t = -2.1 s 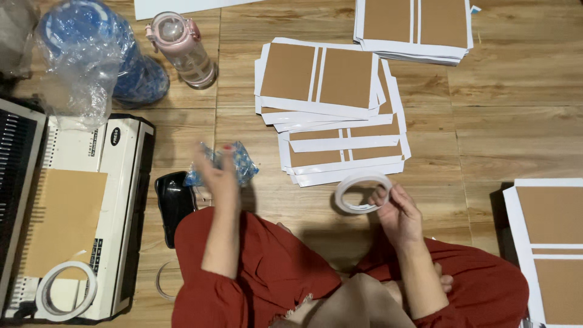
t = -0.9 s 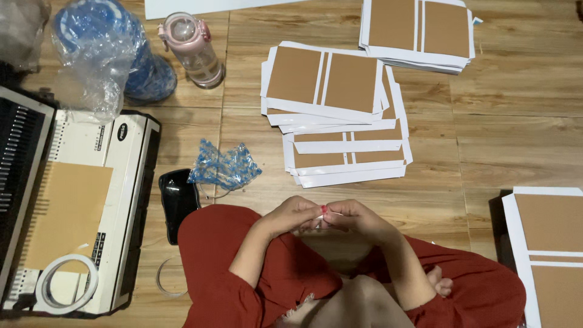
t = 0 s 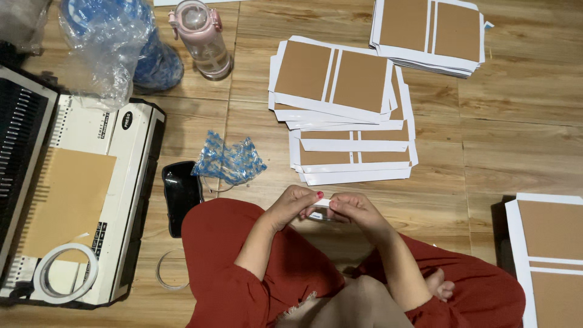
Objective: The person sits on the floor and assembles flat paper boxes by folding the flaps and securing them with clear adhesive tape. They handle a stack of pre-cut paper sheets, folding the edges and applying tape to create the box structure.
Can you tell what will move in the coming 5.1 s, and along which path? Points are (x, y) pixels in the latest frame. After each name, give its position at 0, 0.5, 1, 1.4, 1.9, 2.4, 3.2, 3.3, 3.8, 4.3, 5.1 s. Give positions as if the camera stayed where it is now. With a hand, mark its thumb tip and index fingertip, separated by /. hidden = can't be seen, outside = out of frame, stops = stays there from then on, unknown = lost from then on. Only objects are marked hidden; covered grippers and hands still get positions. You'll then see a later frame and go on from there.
white tape roll: (321, 209) (321, 212) (317, 184) (320, 191) (317, 191) (320, 192) (348, 196) (361, 194) (416, 199) (413, 198) (428, 197)
left hand: (322, 194)/(312, 213) (317, 197)/(317, 216) (325, 197)/(329, 191) (318, 197)/(322, 177) (320, 201)/(322, 196) (326, 203)/(326, 196) (345, 194)/(343, 191) (353, 187)/(351, 187) (375, 186)/(379, 181) (380, 179)/(379, 176) (373, 181)/(378, 174)
right hand: (330, 201)/(330, 214) (339, 206)/(331, 216) (335, 189)/(331, 183) (331, 198)/(323, 190) (332, 196)/(332, 194) (339, 192)/(339, 191) (351, 191)/(349, 191) (354, 193)/(357, 188) (400, 177)/(401, 177) (397, 175)/(398, 176) (411, 175)/(413, 174)

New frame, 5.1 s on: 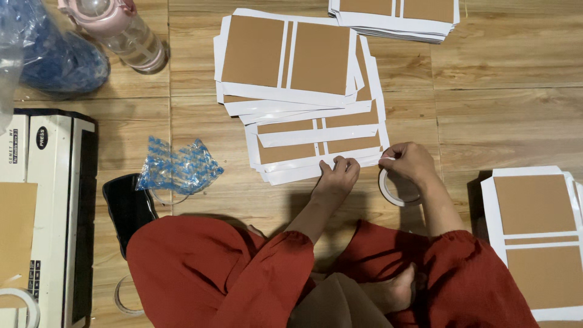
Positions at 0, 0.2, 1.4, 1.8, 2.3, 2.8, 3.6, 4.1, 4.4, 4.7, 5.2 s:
white tape roll: (401, 184) (399, 185) (426, 185) (394, 225) (358, 219) (374, 171) (379, 182) (370, 217) (334, 224) (313, 222) (314, 215)
brown and white paper sheet: (322, 148) (322, 148) (322, 148) (322, 148) (317, 128) stops
brown and white paper sheet: (324, 170) (324, 170) (324, 170) (327, 165) (319, 142) stops
brown and white paper sheet: hidden hidden hidden hidden (320, 156) (320, 149) (321, 154) (321, 171) (329, 163) stops
stack of brown and white paper sheets: hidden hidden hidden hidden hidden (323, 171) (323, 187) (324, 214) (329, 202) (334, 201) (334, 201)
left hand: (343, 172)/(347, 164) (342, 177)/(348, 164) (357, 166)/(363, 157) (312, 162)/(316, 162) (307, 138)/(309, 142) (248, 151)/(231, 137) (259, 159)/(242, 155) (286, 224)/(287, 189) (289, 208)/(292, 172) (301, 197)/(297, 197) (295, 195)/(295, 196)
right hand: (382, 162)/(386, 160) (381, 162)/(385, 161) (406, 147)/(414, 153) (379, 170)/(386, 182) (343, 175)/(353, 164) (379, 136)/(385, 133) (372, 153)/(383, 152) (356, 184)/(368, 179) (328, 200)/(330, 194) (308, 214)/(306, 206) (308, 202)/(311, 199)

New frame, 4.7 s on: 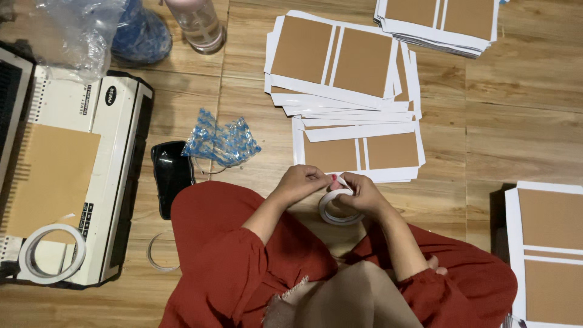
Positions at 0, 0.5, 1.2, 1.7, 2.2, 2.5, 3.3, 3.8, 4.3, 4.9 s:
white tape roll: (341, 206) (344, 198) (342, 210) (340, 212) (334, 212) (334, 211) (425, 193) (425, 196) (440, 193) (437, 198)
left hand: (333, 180)/(328, 181) (327, 178)/(328, 179) (339, 192)/(337, 185) (305, 177)/(303, 173) (307, 185)/(308, 179) (311, 184)/(308, 178) (300, 176)/(303, 173) (301, 172)/(303, 172) (298, 173)/(301, 172) (297, 176)/(301, 174)
right hand: (337, 198)/(336, 191) (340, 185)/(343, 182) (336, 189)/(338, 190) (326, 189)/(327, 188) (319, 187)/(320, 187) (320, 186)/(319, 189) (402, 183)/(404, 181) (398, 180)/(402, 179) (416, 180)/(419, 179) (413, 177)/(418, 178)

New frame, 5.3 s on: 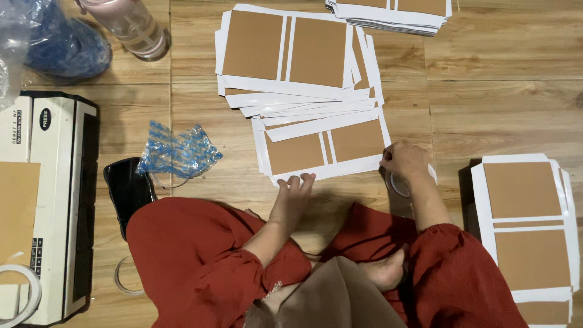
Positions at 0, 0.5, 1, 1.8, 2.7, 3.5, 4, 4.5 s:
white tape roll: (411, 180) (404, 183) (409, 181) (382, 217) (395, 185) (348, 198) (309, 203) (303, 205)
brown and white paper sheet: (327, 146) (327, 146) (327, 146) (325, 146) (325, 146) (319, 137) stops
left hand: (303, 190)/(307, 177) (311, 183)/(309, 187) (371, 172)/(371, 168) (289, 184)/(296, 166) (290, 189)/(294, 166) (279, 173)/(279, 169) (272, 180)/(274, 181) (270, 184)/(273, 182)
right hand: (385, 161)/(386, 162) (384, 161)/(386, 164) (384, 170)/(381, 161) (364, 166)/(383, 167) (386, 154)/(385, 162) (348, 163)/(339, 164) (288, 182)/(289, 181) (284, 182)/(286, 183)

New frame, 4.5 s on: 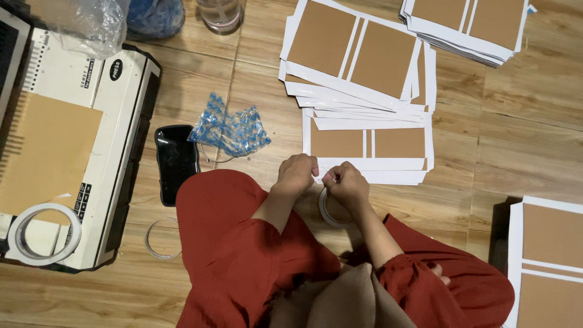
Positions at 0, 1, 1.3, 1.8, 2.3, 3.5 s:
white tape roll: (340, 206) (442, 199) (448, 199) (444, 201) (444, 203) (396, 241)
left hand: (309, 178)/(314, 177) (308, 166)/(313, 168) (308, 166)/(313, 169) (307, 167)/(313, 171) (405, 196)/(409, 183) (334, 175)/(343, 171)
right hand: (326, 180)/(328, 180) (419, 184)/(422, 181) (426, 180)/(429, 180) (422, 178)/(427, 180) (423, 183)/(424, 179) (376, 195)/(378, 184)

